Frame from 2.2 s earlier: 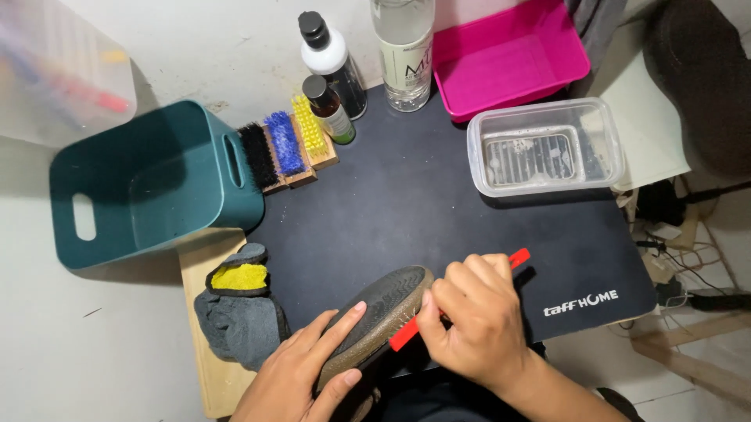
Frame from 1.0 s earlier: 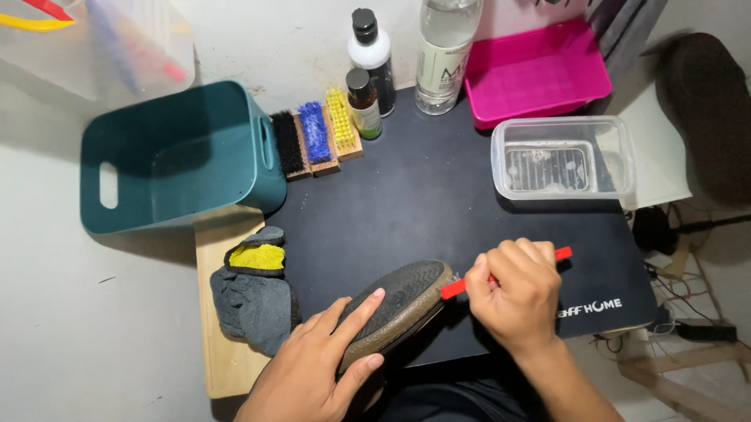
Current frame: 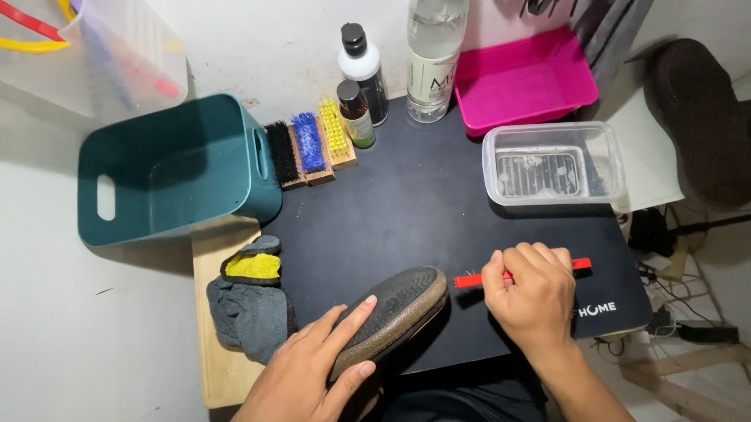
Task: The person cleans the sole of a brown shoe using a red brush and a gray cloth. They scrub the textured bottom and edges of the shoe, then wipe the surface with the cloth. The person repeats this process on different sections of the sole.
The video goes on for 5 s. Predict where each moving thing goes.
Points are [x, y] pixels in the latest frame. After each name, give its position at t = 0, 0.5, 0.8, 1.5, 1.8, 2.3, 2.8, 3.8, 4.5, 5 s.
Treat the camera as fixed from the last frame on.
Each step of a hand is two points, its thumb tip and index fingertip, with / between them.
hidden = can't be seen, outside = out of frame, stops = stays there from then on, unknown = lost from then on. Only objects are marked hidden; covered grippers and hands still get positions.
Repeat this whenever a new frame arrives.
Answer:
brown leather shoe: [378, 324] [341, 362] [332, 371] [358, 394] [371, 385] [364, 371] [364, 362] [344, 382] [373, 344] [385, 327]
red long-handled brush: [519, 273] [524, 306] [505, 304] [467, 410] outside [458, 391] [502, 321] [539, 303] [537, 330] [527, 323]
gray and yellow cloth: [249, 300] [249, 300] [249, 300] [249, 300] [249, 300] [249, 300] [249, 300] [249, 300] [249, 300] [260, 280]
left hand: [370, 357]/[373, 293] [312, 421]/[269, 351] outside/[260, 390] outside outside outside/[316, 411] [349, 404]/[311, 387] [315, 408]/[273, 366] [313, 371]/[283, 323] [258, 301]/[250, 283]
right hand: [504, 252]/[517, 289] [512, 278]/[529, 316] [507, 300]/[496, 300] [505, 413]/[422, 378] [490, 412]/[406, 390] [502, 401]/[422, 362] [526, 338]/[462, 293] [528, 287]/[533, 252] [491, 357]/[496, 318] [487, 359]/[510, 278]

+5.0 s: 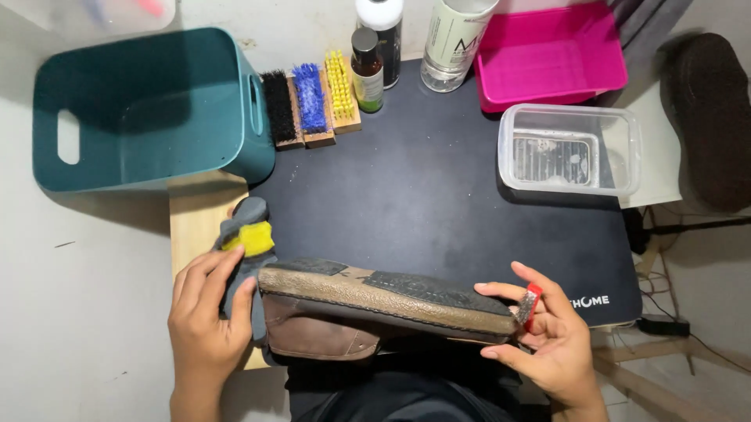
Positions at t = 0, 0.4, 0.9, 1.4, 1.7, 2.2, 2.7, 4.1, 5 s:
brown leather shoe: [378, 311] [378, 307] [326, 310] [338, 318] [408, 315] [376, 321] [368, 334] [382, 357] [342, 354]
red long-handled brush: [528, 316] [543, 320] [554, 314] [568, 294] [550, 318] [545, 325] [539, 318] [523, 294] [527, 315]
gray and yellow cloth: [244, 252] [199, 305] [436, 313] [503, 311] [327, 304] [229, 312] [206, 277] stops
left hand: [243, 276]/[235, 256] [121, 320]/[117, 321] [450, 330]/[440, 282] [491, 345]/[488, 305] [306, 308]/[293, 303] [205, 323]/[176, 289] [274, 350]/[225, 315] outside/[238, 381] outside/[76, 380]
right hand: [482, 350]/[514, 269] [492, 342]/[533, 262] [504, 336]/[568, 245] [511, 330]/[570, 243] [500, 336]/[572, 244] [498, 338]/[563, 252] [503, 324]/[550, 247] [490, 304]/[524, 233] [520, 324]/[500, 274]

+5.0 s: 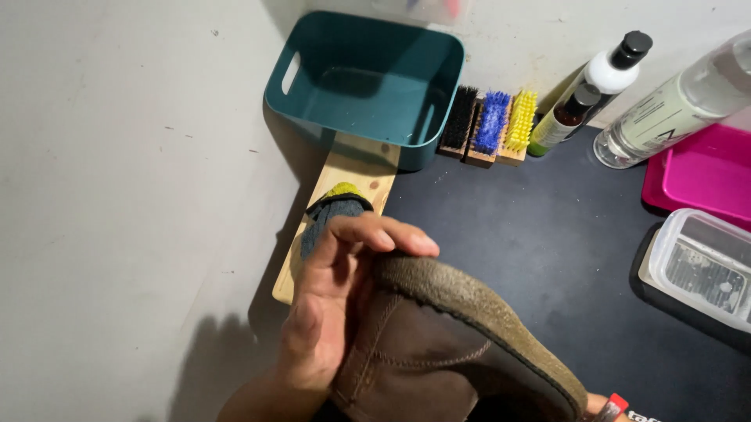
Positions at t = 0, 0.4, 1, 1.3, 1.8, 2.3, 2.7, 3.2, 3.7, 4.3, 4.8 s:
brown leather shoe: [458, 349] [463, 301] [512, 294] [502, 267] [506, 274] [489, 309] [479, 309] [480, 310] [486, 310] stops
red long-handled brush: [613, 409] [514, 406] [714, 279] [720, 273] [732, 305] [622, 266] [580, 285] [585, 283] [595, 281] [581, 293] [600, 284]
left hand: [326, 310]/[389, 258] [481, 252]/[511, 198] [531, 251]/[562, 234] [523, 217]/[541, 214] [547, 304]/[556, 249] [536, 335]/[552, 267] [533, 338]/[540, 271] [531, 335]/[543, 270] [538, 336]/[549, 274] [540, 344]/[543, 275] [539, 346]/[557, 281]
right hand: [600, 415]/[597, 356] [579, 418]/[589, 363] outside/[726, 265] [746, 278]/[726, 258] outside [598, 244]/[620, 274] [574, 253]/[601, 283] [571, 255]/[600, 284] [588, 251]/[615, 285] [570, 261]/[599, 292] [582, 260]/[613, 294]

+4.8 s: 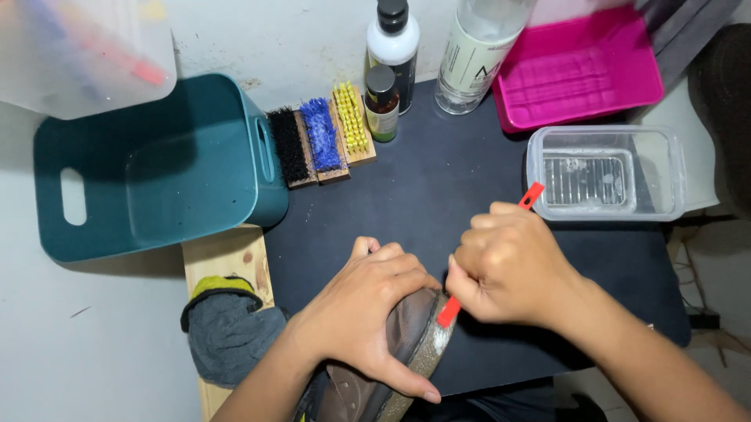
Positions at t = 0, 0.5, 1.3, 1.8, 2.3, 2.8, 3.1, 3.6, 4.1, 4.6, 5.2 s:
brown leather shoe: [385, 375] [388, 371] [404, 364] [410, 375] [468, 354] [462, 386] [421, 370] [382, 376] [359, 398] outside outside
red long-handled brush: [488, 258] [506, 264] [596, 286] [598, 278] stops
gray and yellow cloth: [229, 332] [229, 332] [229, 332] [271, 394] [434, 295] [412, 321] [355, 349] [246, 328] [243, 309] stops
left hand: [432, 404]/[436, 297] [434, 407]/[441, 298] [346, 319]/[335, 283] [247, 414]/[244, 394] [508, 374]/[487, 365] [467, 414]/[449, 408] [237, 384]/[278, 391] [242, 357]/[234, 331] outside outside outside
right hand: [449, 261]/[490, 282] [468, 262]/[503, 294] [578, 286]/[589, 279] [454, 419]/[494, 279] [447, 361]/[526, 284] [439, 409]/[525, 284] [409, 394]/[520, 284] [407, 404]/[506, 286] [417, 352]/[434, 281] [446, 329]/[413, 300] outside/[551, 358]

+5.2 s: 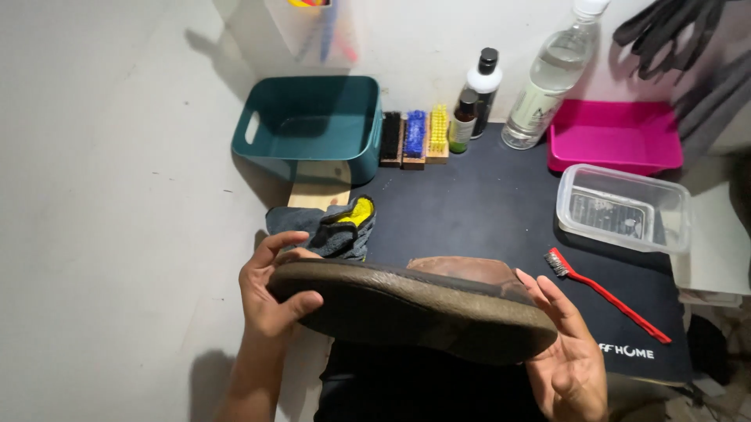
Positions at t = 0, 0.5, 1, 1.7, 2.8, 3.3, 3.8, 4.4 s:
brown leather shoe: [417, 307] [473, 317] [483, 294] [440, 257] [445, 245] [446, 244] [448, 268] [470, 258]
red long-handled brush: [604, 293] [604, 293] [604, 293] [607, 293] [633, 207] [654, 206] [645, 243] [520, 257]
left hand: [320, 297]/[308, 241] [400, 321]/[400, 285] [458, 318]/[487, 244] [403, 236]/[425, 237] [411, 226]/[434, 232] [401, 220]/[437, 228] [409, 262]/[441, 238] [455, 243]/[485, 234]
right hand: [556, 381]/[540, 281] [544, 361]/[592, 296] [541, 310]/[576, 279] [614, 279]/[628, 274] [644, 206]/[645, 204] [681, 199]/[662, 184] [654, 195]/[678, 242] [521, 204]/[544, 239]

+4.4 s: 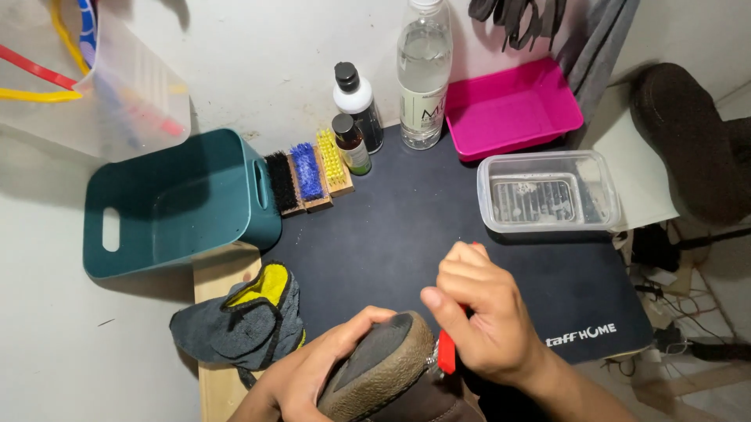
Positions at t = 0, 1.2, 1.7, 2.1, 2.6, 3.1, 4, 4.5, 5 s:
brown leather shoe: [393, 375] [408, 378] [407, 371] [413, 397] outside outside outside [428, 414] [398, 374]
red long-handled brush: [455, 319] [467, 298] [477, 330] [481, 313] [474, 363] [473, 396] [516, 389] [528, 313] [515, 305]
left hand: [353, 418]/[406, 322] [382, 418]/[426, 343] [390, 410]/[426, 339] outside/[428, 354] outside/[438, 413] outside outside/[436, 363] outside/[431, 346] [413, 419]/[413, 307]
right hand: [429, 290]/[470, 318] [437, 281]/[482, 303] [443, 299]/[493, 321] [454, 296]/[498, 323] [437, 350]/[495, 371] [433, 373]/[496, 384] [475, 349]/[532, 386] [490, 301]/[534, 343] [475, 292]/[509, 333]

